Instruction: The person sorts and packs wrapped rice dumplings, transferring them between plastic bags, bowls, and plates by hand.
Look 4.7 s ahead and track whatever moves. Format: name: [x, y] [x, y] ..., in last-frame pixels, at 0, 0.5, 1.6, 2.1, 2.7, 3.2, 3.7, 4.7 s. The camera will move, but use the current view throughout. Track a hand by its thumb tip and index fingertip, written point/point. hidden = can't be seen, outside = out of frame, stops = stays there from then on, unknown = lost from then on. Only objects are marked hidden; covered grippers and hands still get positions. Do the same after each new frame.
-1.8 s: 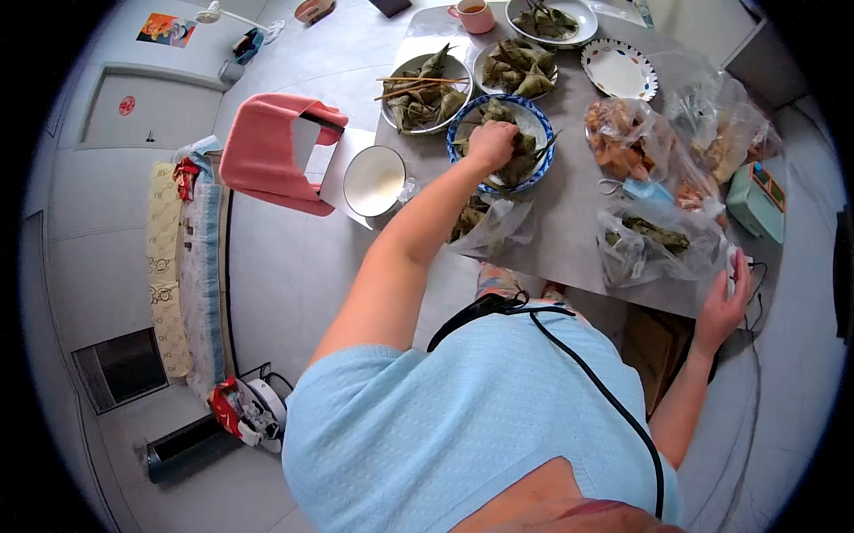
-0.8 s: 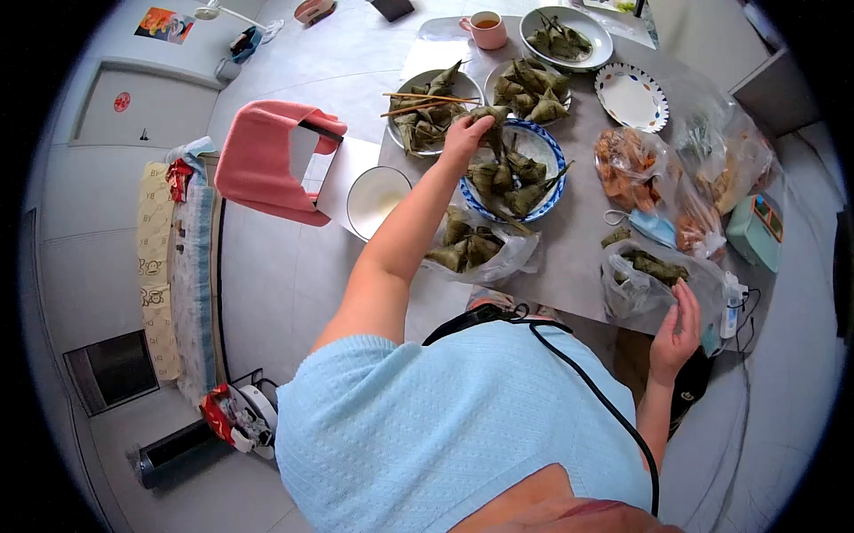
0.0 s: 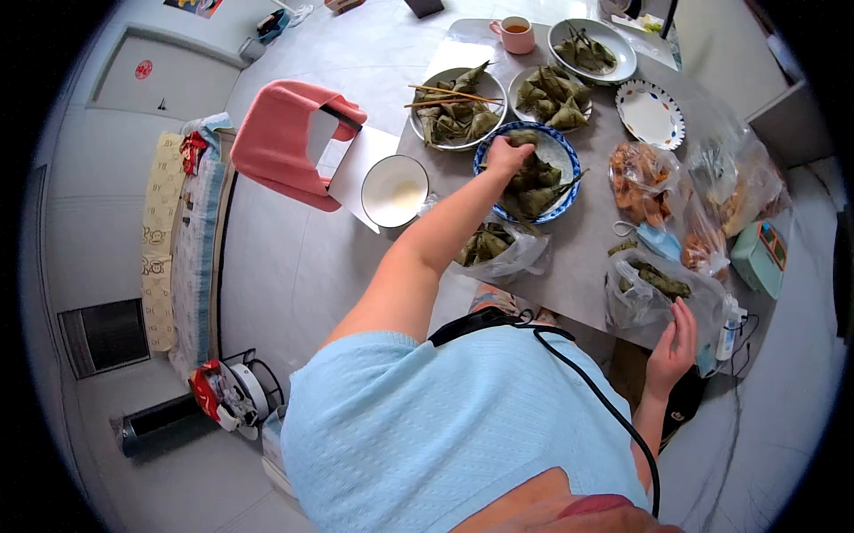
leaf-wrapped rice dumpling: [522, 139] [540, 152] stops
rice dumpling with long leaf stem: [539, 200] [539, 200] [539, 200] [539, 200] [544, 192] [562, 208] [552, 197] [552, 197]
leaf-wrapped rice dumpling: hidden [497, 173] [497, 173] [497, 173] [497, 173] [514, 178] stops
left hand: [532, 146]/[515, 143] [465, 138]/[459, 134] [477, 140]/[474, 132] [525, 209]/[543, 187] [531, 192]/[546, 187] [507, 190]/[510, 167] [513, 187]/[524, 173] [510, 183]/[514, 147]
right hand: [674, 323]/[675, 305] [667, 312]/[668, 293] [595, 276]/[591, 258] [593, 277]/[589, 262] [575, 227]/[572, 216] [576, 209]/[573, 210] [573, 206]/[578, 200] [557, 237]/[555, 227]

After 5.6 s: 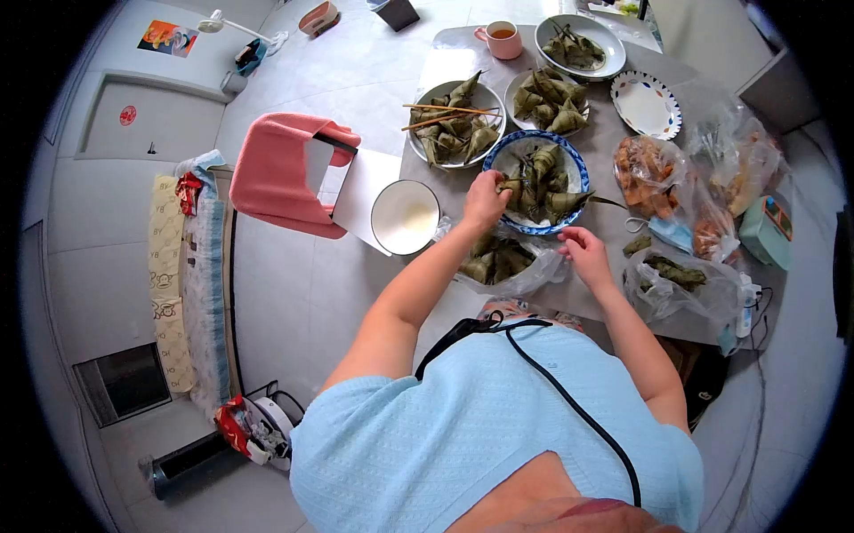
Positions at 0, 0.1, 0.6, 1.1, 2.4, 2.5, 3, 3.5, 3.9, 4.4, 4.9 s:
wooden chopsticks: [450, 115] [450, 115] [450, 115] [450, 115] [583, 185] [597, 218] [613, 305] [587, 291] [581, 295] [582, 303] [584, 303]
leaf-wrapped rice dumpling: hidden hidden [447, 144] [447, 144] [447, 144] [447, 144] [447, 136] [431, 132] [432, 111] [456, 132] [452, 141]
left hand: [508, 190]/[499, 177] [505, 190]/[498, 176] [438, 251]/[439, 240] [391, 233]/[389, 225] [472, 181]/[471, 173] [450, 156]/[449, 144] [440, 151]/[441, 134] [425, 130]/[437, 132] [428, 118]/[441, 118] [445, 141]/[455, 136] [438, 123]/[441, 124]
right hand: [568, 240]/[562, 231] [579, 229]/[574, 219] [572, 127]/[560, 105] [566, 124]/[554, 108] [543, 187]/[524, 188] [568, 207]/[550, 206] [581, 287]/[569, 279] [547, 276]/[538, 266] [544, 279]/[534, 269] [544, 288]/[536, 278] unknown

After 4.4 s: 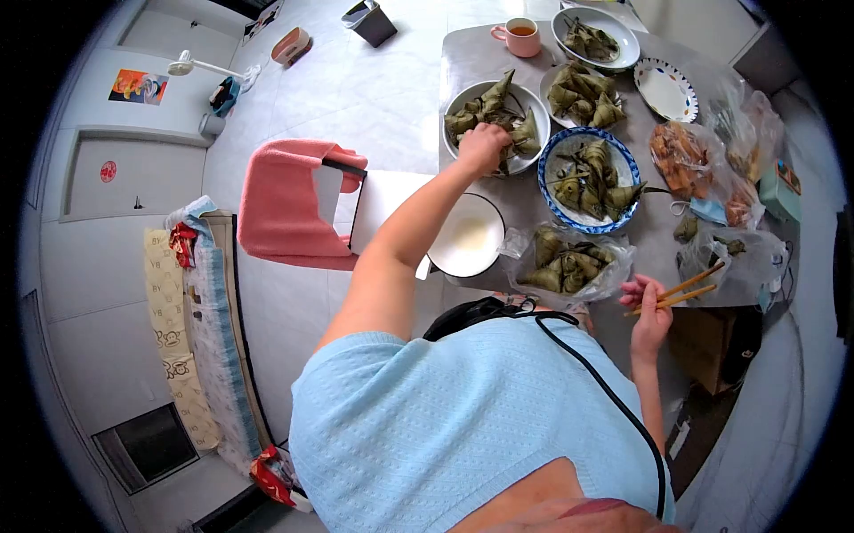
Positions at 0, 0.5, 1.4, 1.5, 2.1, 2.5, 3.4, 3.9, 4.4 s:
wooden chopsticks: [675, 293] [676, 292] [678, 290] [678, 290] [677, 294] hidden hidden [670, 290] [700, 294]
leaf-wrapped rice dumpling: [460, 123] [460, 123] [469, 120] [469, 119] [465, 118] [498, 112] [482, 116] stops
left hand: [496, 146]/[505, 140] [493, 127]/[493, 128] [461, 124]/[462, 113] [462, 126]/[465, 117] [456, 107]/[460, 109] [482, 103]/[485, 110] [494, 131]/[489, 127] [514, 133]/[528, 80] [602, 490]/[708, 465]

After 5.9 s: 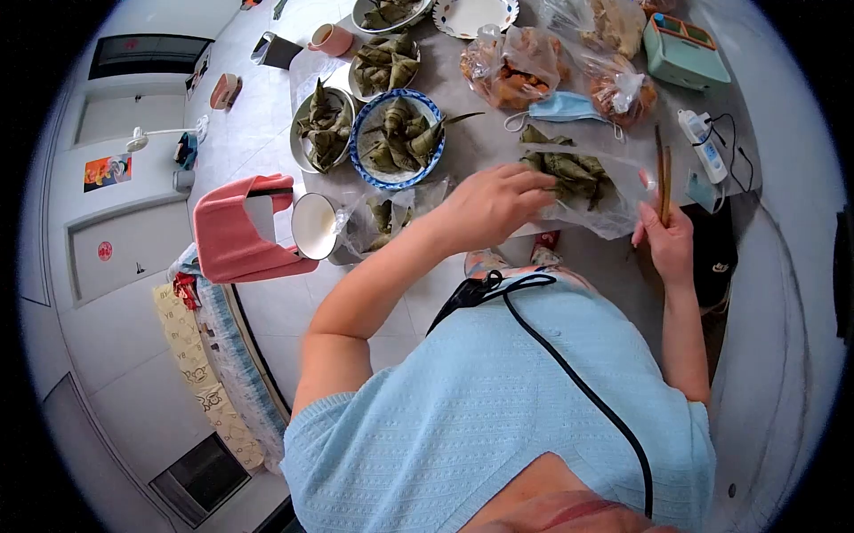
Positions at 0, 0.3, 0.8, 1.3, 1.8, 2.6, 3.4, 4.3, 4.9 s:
wooden chopsticks: [664, 180] [648, 181] [639, 183] [651, 182] [665, 174] [711, 198] [708, 190] [575, 147] [596, 169]
clear plastic bag of dumplings: [584, 184] [578, 187] [566, 186] [567, 190] [578, 189] [596, 190] [586, 194] [609, 213] [580, 198]
leaf-wrapped rice dumpling: [538, 137] [538, 137] [538, 137] [538, 137] [538, 137] [538, 137] [513, 118] [533, 158] [505, 157]
left hand: [536, 214]/[548, 200] [550, 212]/[554, 209] [527, 190]/[527, 188] [517, 213]/[516, 212] [550, 193]/[567, 175] [565, 179]/[571, 176] [501, 130]/[505, 120] [539, 189]/[555, 157] [518, 183]/[501, 142]
right hand: [646, 205]/[638, 188] [633, 209]/[630, 178] [624, 215]/[621, 187] [635, 218]/[633, 187] [647, 214]/[644, 184] [682, 215]/[677, 188] [689, 216]/[682, 195] [552, 186]/[548, 171] [615, 195]/[620, 189]

